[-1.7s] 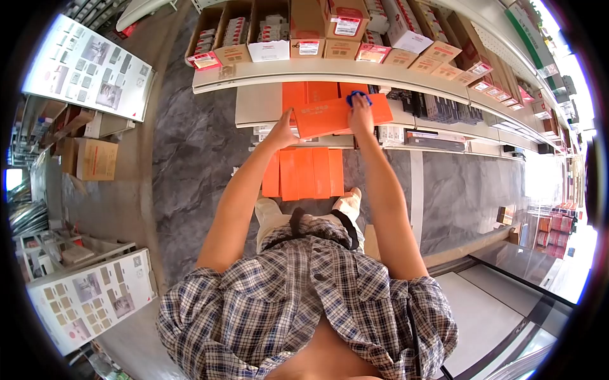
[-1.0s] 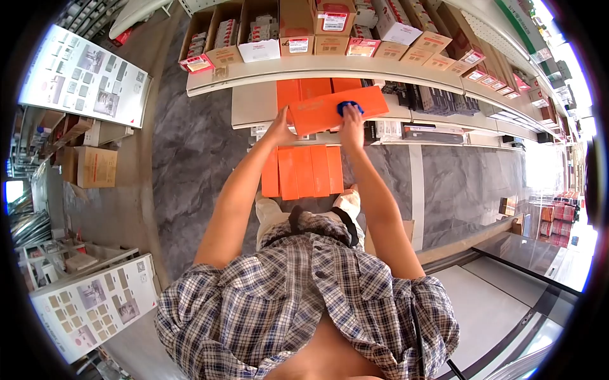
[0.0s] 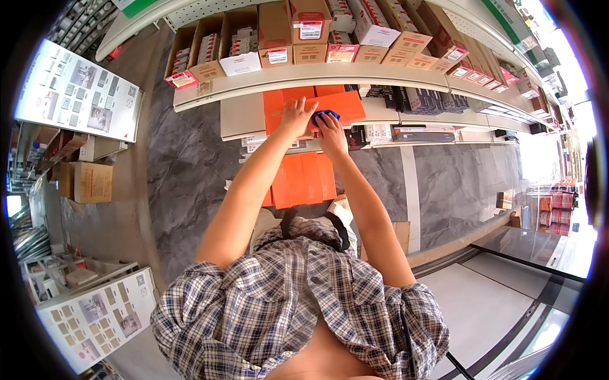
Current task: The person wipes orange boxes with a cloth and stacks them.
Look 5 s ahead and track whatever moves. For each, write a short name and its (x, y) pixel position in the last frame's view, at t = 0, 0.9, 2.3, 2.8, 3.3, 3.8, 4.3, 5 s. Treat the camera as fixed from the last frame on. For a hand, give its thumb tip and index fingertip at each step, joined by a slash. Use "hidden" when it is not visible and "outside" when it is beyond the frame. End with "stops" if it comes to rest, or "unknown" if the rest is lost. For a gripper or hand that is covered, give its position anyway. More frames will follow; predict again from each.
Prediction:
blue cloth: (325, 117) (347, 95) (322, 199) (365, 209) (347, 188) (330, 190) (325, 194) (297, 189)
long orange box: (326, 111) (308, 118) (318, 171) (354, 197) (341, 179) (328, 176) stops
left hand: (309, 130)/(315, 102) (304, 139)/(310, 109) (315, 195)/(302, 166) (348, 208)/(340, 201) (317, 200)/(312, 192) (319, 193)/(315, 186) (302, 175)/(289, 164) (276, 128)/(266, 129)
right hand: (321, 131)/(319, 118) (338, 106)/(339, 94) (322, 178)/(318, 183) (363, 194)/(361, 196) (345, 177)/(348, 178) (330, 180)/(332, 175) (328, 182)/(327, 177) (302, 178)/(302, 172)

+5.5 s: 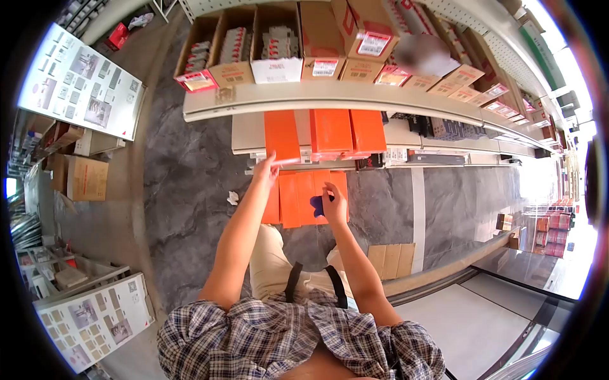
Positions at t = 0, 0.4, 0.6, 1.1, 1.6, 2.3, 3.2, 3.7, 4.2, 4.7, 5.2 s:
blue cloth: (318, 205) (338, 189) (397, 169) (397, 148) (401, 129) (324, 127) (315, 122) (349, 117) (369, 119) (361, 125) (332, 129)
long orange box: (282, 136) (318, 139) (353, 133) (354, 128) (359, 131) (360, 128) stops
left hand: (275, 152)/(273, 156) (339, 169)/(339, 167) (355, 172)/(355, 163) (312, 137)/(298, 124) (319, 151)/(298, 119) (311, 149)/(305, 107) (311, 148)/(309, 108) (315, 149)/(312, 105) unknown
right hand: (325, 190)/(327, 183) (343, 164)/(343, 162) (397, 146)/(394, 144) (398, 132)/(399, 128) (397, 123)/(400, 123) (324, 136)/(329, 123) (315, 123)/(316, 110) (347, 125)/(353, 109) (368, 126)/(372, 115) (360, 134)/(361, 121) (333, 140)/(331, 125)

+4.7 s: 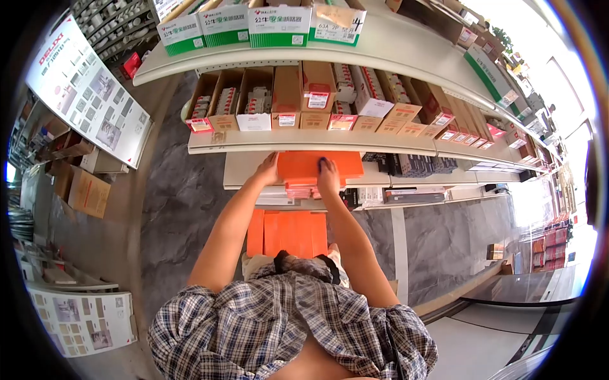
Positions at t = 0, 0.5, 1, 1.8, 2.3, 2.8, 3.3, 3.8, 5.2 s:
blue cloth: (322, 163) (297, 166) (326, 161) (317, 161) (312, 162) (330, 165) (348, 165) (289, 163) (347, 157)
left hand: (288, 181)/(280, 147) (289, 184)/(291, 152) (293, 184)/(301, 155) (291, 186)/(300, 158) (291, 184)/(301, 157) (291, 184)/(302, 156) (277, 189)/(272, 153) (285, 180)/(278, 150) (279, 163)/(271, 154)
right hand: (321, 170)/(322, 160) (298, 175)/(296, 164) (325, 170)/(325, 159) (323, 164)/(322, 154) (316, 175)/(311, 163) (328, 177)/(325, 165) (342, 173)/(343, 163) (293, 176)/(287, 164) (343, 167)/(342, 157)

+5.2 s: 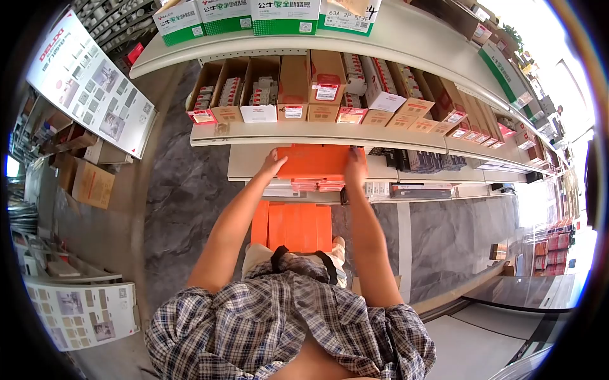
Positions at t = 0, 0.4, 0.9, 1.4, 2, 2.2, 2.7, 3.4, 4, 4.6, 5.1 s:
blue cloth: (355, 151) (364, 170) hidden hidden hidden hidden (324, 243) (315, 204) (320, 204) (313, 202) (310, 198)
long orange box: (318, 161) (312, 170) (258, 206) (351, 252) (342, 235) (332, 228) stops
long orange box: (304, 147) (304, 147) (304, 147) (304, 147) (304, 147) (304, 147) (304, 147) (304, 147) (307, 162) stops
left hand: (285, 156)/(277, 146) (277, 165)/(271, 153) (249, 182)/(252, 166) (286, 223)/(284, 217) (301, 247)/(301, 241) (303, 243)/(304, 236) (299, 241)/(298, 234) (305, 185)/(302, 178) (302, 174)/(294, 170) (302, 171)/(301, 172) (302, 167)/(299, 166)
right hand: (351, 162)/(350, 151) (362, 171)/(363, 164) (287, 228)/(299, 194) (341, 263)/(360, 238) (335, 245)/(353, 237) (327, 238)/(344, 230) (326, 238)/(332, 231) (313, 189)/(324, 172) (318, 193)/(324, 184) (315, 190)/(330, 174) (312, 184)/(313, 174)

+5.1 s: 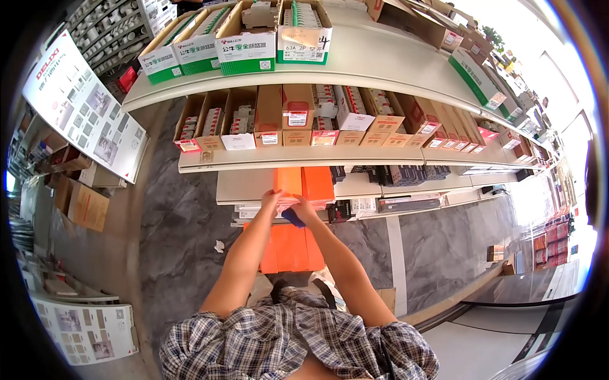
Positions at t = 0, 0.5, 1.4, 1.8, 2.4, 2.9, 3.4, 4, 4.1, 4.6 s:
blue cloth: (292, 218) (330, 216) (350, 212) (291, 184) (282, 180) (319, 183) (328, 188) (318, 186) (321, 186) (338, 187)
long orange box: (287, 183) (285, 209) (320, 194) stops
left hand: (283, 189)/(281, 188) (241, 229)/(251, 224) (291, 210)/(278, 177) (290, 208)/(278, 179) (291, 206)/(281, 174) (289, 207)/(276, 175) (288, 209)/(277, 176) (283, 210)/(278, 176) (285, 211)/(283, 177) (299, 211)/(306, 181)
right hand: (293, 205)/(294, 195) (336, 200)/(338, 195) (356, 199)/(359, 201) (292, 190)/(294, 181) (286, 190)/(285, 180) (315, 192)/(318, 182) (326, 197)/(329, 186) (318, 193)/(320, 184) (320, 194)/(322, 183) (337, 194)/(338, 184)

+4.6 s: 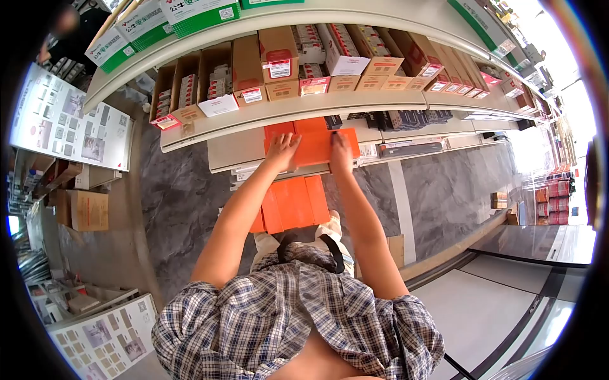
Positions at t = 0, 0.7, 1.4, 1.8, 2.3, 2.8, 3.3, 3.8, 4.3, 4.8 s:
blue cloth: (336, 138) (341, 131) (340, 142) (318, 159) (285, 222) (300, 249) (293, 253) (278, 238) (278, 232) (269, 192)
long orange box: (314, 147) (294, 156) (293, 161) (272, 181) (218, 244) (265, 292) (248, 283) (230, 229) (234, 215) (234, 215)
left hand: (296, 168)/(299, 135) (281, 174)/(289, 144) (283, 174)/(291, 143) (281, 186)/(280, 157) (252, 224)/(254, 196) (289, 257)/(276, 236) (286, 264)/(271, 243) (260, 226)/(245, 218) (255, 218)/(244, 207) (239, 190)/(235, 177)
right hand: (335, 146)/(335, 134) (338, 141)/(338, 131) (336, 153)/(337, 140) (320, 169)/(318, 160) (290, 202)/(295, 207) (296, 236)/(296, 235) (289, 239)/(292, 237) (278, 227)/(280, 225) (279, 223)/(278, 220) (278, 186)/(282, 173)

